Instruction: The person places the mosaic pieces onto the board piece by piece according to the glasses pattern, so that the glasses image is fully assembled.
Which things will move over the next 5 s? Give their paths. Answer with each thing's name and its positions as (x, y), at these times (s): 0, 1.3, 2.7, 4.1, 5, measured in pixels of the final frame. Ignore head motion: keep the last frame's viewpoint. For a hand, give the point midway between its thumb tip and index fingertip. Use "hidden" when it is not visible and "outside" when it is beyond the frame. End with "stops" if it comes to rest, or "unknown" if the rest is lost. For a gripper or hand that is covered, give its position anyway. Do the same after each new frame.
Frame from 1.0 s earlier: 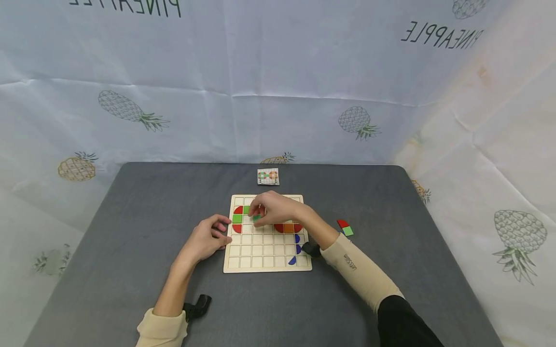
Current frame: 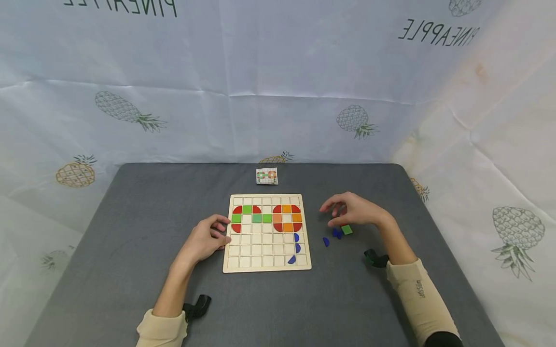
green square piece: (347, 229) (347, 230) (275, 218) (247, 228) (247, 226)
right hand: (327, 221) (351, 233) (276, 221) (248, 230) (305, 211)

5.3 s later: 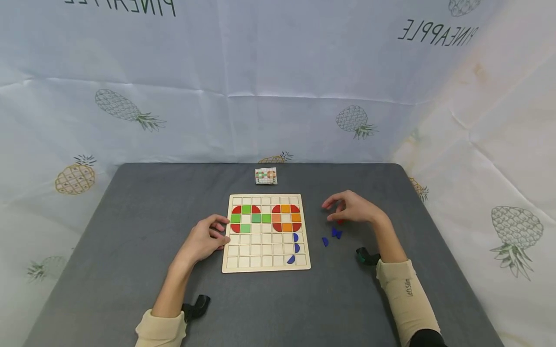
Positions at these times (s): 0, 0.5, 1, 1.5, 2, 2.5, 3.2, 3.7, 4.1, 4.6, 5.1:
red quarter-circle piece: (340, 222) (339, 218) (338, 218) (330, 209) (314, 208) (290, 208) (260, 220) (258, 227) stops
right hand: (327, 216) (339, 222) (339, 223) (330, 215) (313, 213) (286, 210) (260, 221) (256, 229) (253, 229) (264, 221) (263, 232)

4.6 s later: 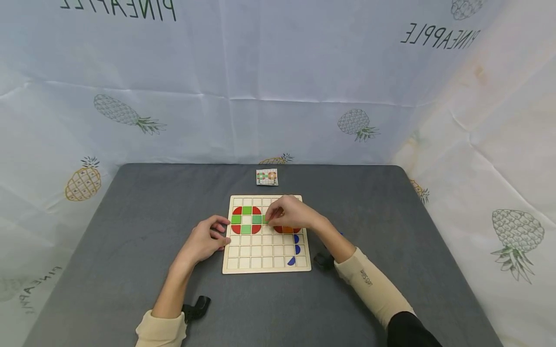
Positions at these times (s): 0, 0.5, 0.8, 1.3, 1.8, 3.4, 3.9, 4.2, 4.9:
blue semicircle piece: hidden hidden hidden hidden (337, 232) (285, 220) (258, 225) (246, 234) (237, 244)
right hand: (266, 227) (265, 238) (283, 230) (324, 233) (336, 237) (283, 224) (256, 229) (243, 234) (235, 244)

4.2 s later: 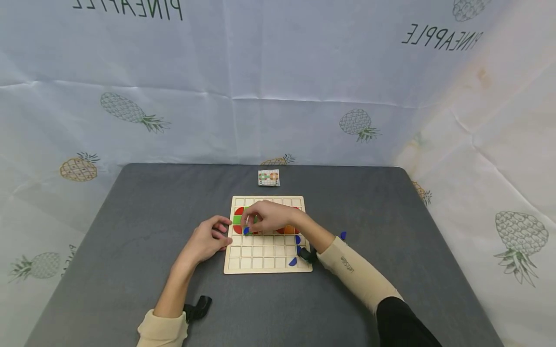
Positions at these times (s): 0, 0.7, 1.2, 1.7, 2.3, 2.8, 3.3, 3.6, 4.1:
blue semicircle piece: (247, 231) (238, 241) stops
right hand: (244, 232) (235, 241) (235, 241) (242, 239) (289, 228) (328, 231) (344, 239) stops

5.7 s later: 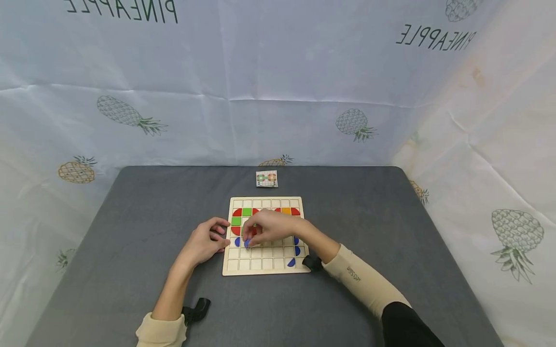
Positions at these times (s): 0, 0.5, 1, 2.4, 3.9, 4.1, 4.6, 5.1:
blue semicircle piece: (248, 243) (236, 251) stops
blue semicircle piece: (325, 243) (325, 243) (325, 243) (325, 243) (317, 235) (312, 233) (293, 231) (270, 232)
right hand: (245, 247) (233, 256) (233, 254) (311, 241) (317, 240) (311, 239) (291, 236) (268, 237)

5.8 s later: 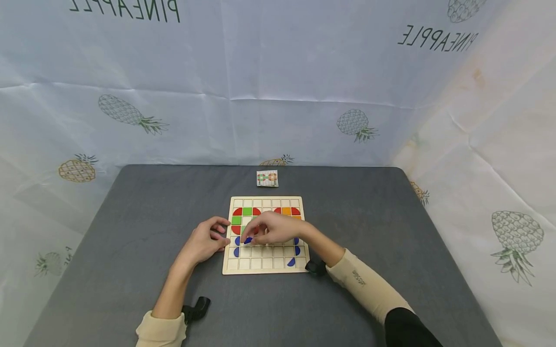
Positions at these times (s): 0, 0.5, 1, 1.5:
blue semicircle piece: (248, 240) (244, 255) (246, 265) hidden
right hand: (246, 245) (242, 255) (241, 268) unknown

